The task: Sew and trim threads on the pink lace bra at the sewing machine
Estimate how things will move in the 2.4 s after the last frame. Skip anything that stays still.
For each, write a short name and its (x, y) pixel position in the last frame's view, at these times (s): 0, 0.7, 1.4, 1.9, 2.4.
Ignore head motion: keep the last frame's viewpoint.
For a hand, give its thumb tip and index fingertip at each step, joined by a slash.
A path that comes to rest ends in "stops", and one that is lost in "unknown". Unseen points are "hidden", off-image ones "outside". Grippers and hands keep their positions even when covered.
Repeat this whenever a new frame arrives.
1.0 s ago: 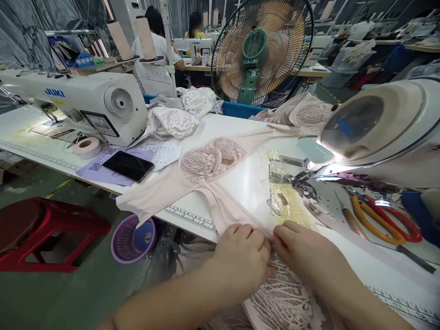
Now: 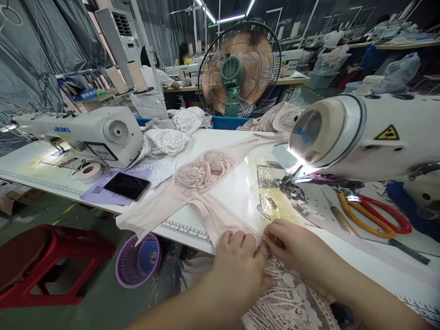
left hand: (278, 285)/(265, 245) (280, 285)/(261, 242) stops

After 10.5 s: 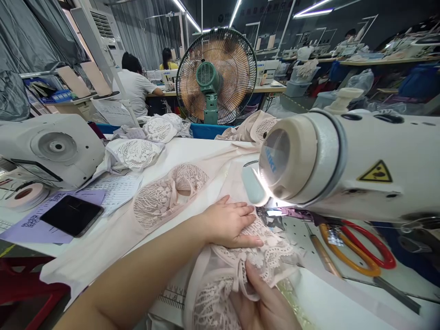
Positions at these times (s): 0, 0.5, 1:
pink lace bra: (237, 266) (230, 265) (213, 245)
left hand: (264, 246)/(257, 217) (264, 255)/(239, 232) (248, 262)/(253, 254)
right hand: (243, 266)/(237, 246) (240, 256)/(234, 237) (297, 289)/(275, 271)

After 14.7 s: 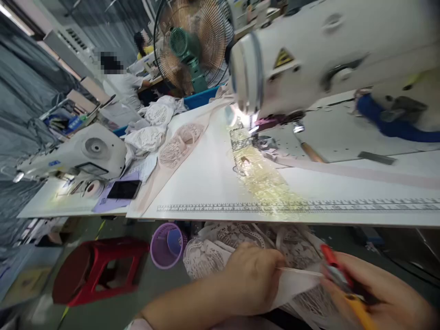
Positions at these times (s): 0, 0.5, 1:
pink lace bra: (265, 261) (259, 276) (253, 273)
left hand: (278, 278)/(285, 266) (239, 276)/(243, 276) (244, 281)/(246, 277)

